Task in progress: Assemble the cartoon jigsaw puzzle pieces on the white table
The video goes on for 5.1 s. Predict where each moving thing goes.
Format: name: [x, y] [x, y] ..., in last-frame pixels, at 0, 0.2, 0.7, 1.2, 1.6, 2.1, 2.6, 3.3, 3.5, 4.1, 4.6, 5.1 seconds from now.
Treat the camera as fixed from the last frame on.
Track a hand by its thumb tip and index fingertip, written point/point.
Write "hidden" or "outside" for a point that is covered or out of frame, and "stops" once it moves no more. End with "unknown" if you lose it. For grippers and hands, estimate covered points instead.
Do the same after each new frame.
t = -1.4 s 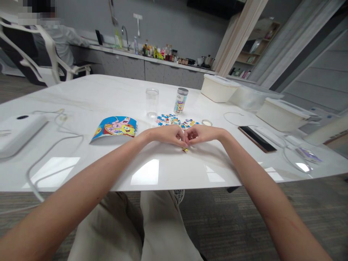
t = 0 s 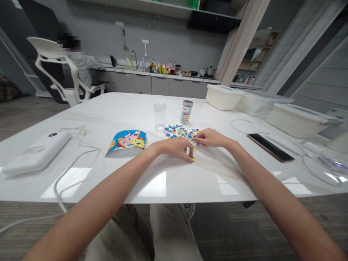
yellow puzzle piece: hidden hidden hidden hidden hidden hidden hidden [189, 136] [189, 137] [190, 139] [190, 142] [197, 157]
left hand: [192, 162]/[191, 158] [192, 163]/[192, 160] [191, 163]/[188, 159] [191, 161]/[190, 159] [189, 155]/[188, 152] [176, 141]/[179, 139] [176, 141]/[180, 139] [175, 141]/[179, 139] [175, 141]/[179, 140] [175, 141]/[180, 140] [189, 158]/[192, 158] [188, 158]/[188, 157]
right hand: [192, 140]/[198, 147] [195, 136]/[202, 143] [211, 130]/[213, 134] [215, 134]/[216, 138] [213, 134]/[213, 139] [195, 139]/[190, 138] [189, 138]/[186, 136] [188, 138]/[186, 136] [191, 138]/[187, 138] [191, 141]/[189, 141] [191, 141]/[190, 141] [198, 157]/[195, 155]

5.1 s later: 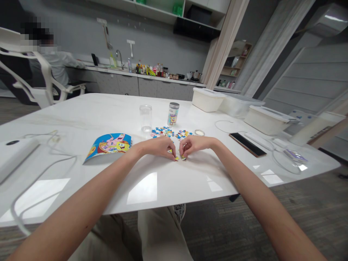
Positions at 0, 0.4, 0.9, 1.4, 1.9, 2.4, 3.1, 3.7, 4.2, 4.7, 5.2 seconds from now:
left hand: [175, 160]/[175, 159] [177, 161]/[177, 160] [178, 161]/[178, 160] [177, 161]/[178, 161] [178, 161]/[178, 161] [177, 161]/[178, 161] [178, 161]/[178, 161] [178, 162]/[178, 161] [169, 152]/[171, 151] [171, 154]/[172, 153] [173, 157]/[174, 153]

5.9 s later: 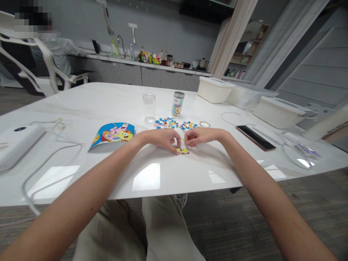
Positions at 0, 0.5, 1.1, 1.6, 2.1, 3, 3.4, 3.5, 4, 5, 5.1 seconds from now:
left hand: [179, 155]/[178, 150] [180, 154]/[178, 149] [178, 149]/[176, 148] [181, 150]/[176, 148] [183, 149]/[176, 148] [163, 120]/[163, 122] [161, 129]/[158, 129] [162, 131]/[160, 129] [160, 130]/[156, 128] [152, 128]/[151, 128] [153, 128]/[152, 128]
right hand: [188, 146]/[189, 146] [189, 146]/[189, 146] [187, 145]/[189, 147] [181, 135]/[182, 138] [190, 126]/[187, 127] [204, 129]/[204, 132] [191, 133]/[191, 134] [189, 137]/[189, 136] [187, 140]/[188, 138] [196, 125]/[194, 126] [198, 124]/[195, 125]

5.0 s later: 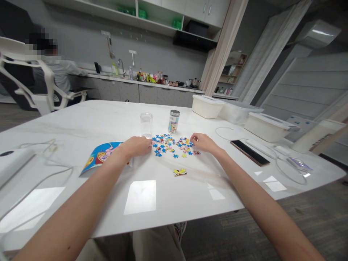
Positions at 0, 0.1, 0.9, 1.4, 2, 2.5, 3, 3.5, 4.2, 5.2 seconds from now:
blue and yellow puzzle piece: hidden hidden hidden hidden hidden [184, 144] [186, 144] [191, 158] stops
left hand: [150, 146]/[148, 145] [150, 146]/[149, 146] [154, 147]/[152, 145] [153, 147]/[152, 146] [154, 147]/[152, 146] [154, 148]/[152, 146] [154, 148]/[152, 146] [154, 148]/[152, 146] [151, 147]/[152, 146] [158, 150]/[156, 149]
right hand: [193, 141]/[190, 142] [195, 140]/[192, 141] [197, 144]/[192, 143] [185, 146]/[184, 145] [187, 145]/[185, 144] [187, 149]/[183, 147] [187, 147]/[185, 145] [191, 158]/[189, 156] [191, 158]/[191, 158] [197, 144]/[196, 146]

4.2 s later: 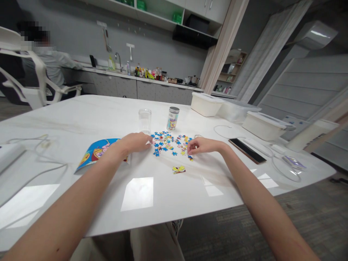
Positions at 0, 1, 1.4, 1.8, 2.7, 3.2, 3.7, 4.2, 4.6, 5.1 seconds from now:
yellow and white puzzle piece: hidden hidden hidden hidden hidden [172, 147] [172, 150] [181, 159] [182, 160] [179, 159]
left hand: [149, 144]/[150, 143] [156, 147]/[154, 146] [155, 147]/[155, 140] [157, 147]/[163, 145] [165, 147]/[164, 145] [172, 145]/[167, 149] [173, 146]/[170, 148] [175, 174]/[180, 169] [176, 176]/[181, 172] [175, 174]/[180, 169]
right hand: [189, 155]/[189, 155] [196, 142]/[194, 144] [189, 145]/[186, 145] [177, 147]/[172, 145] [176, 148]/[170, 146] [174, 146]/[171, 149] [174, 151]/[173, 152] [181, 158]/[181, 158] stops

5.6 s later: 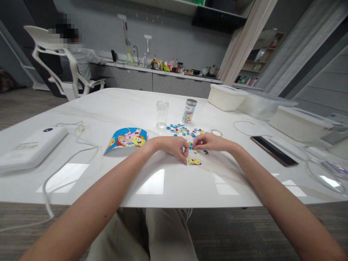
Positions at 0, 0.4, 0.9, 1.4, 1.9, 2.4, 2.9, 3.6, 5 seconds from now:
left hand: [187, 165]/[183, 159] [186, 165]/[182, 159] [172, 156]/[169, 149] [164, 148]/[158, 144] [164, 136]/[166, 133] [164, 136]/[164, 135] stops
right hand: [195, 150]/[193, 150] [195, 150]/[193, 150] [208, 142]/[207, 142] [211, 132]/[208, 134] [214, 137]/[211, 140] [215, 139]/[212, 141] [203, 146]/[199, 145] [212, 134]/[206, 136] [207, 140]/[206, 141]

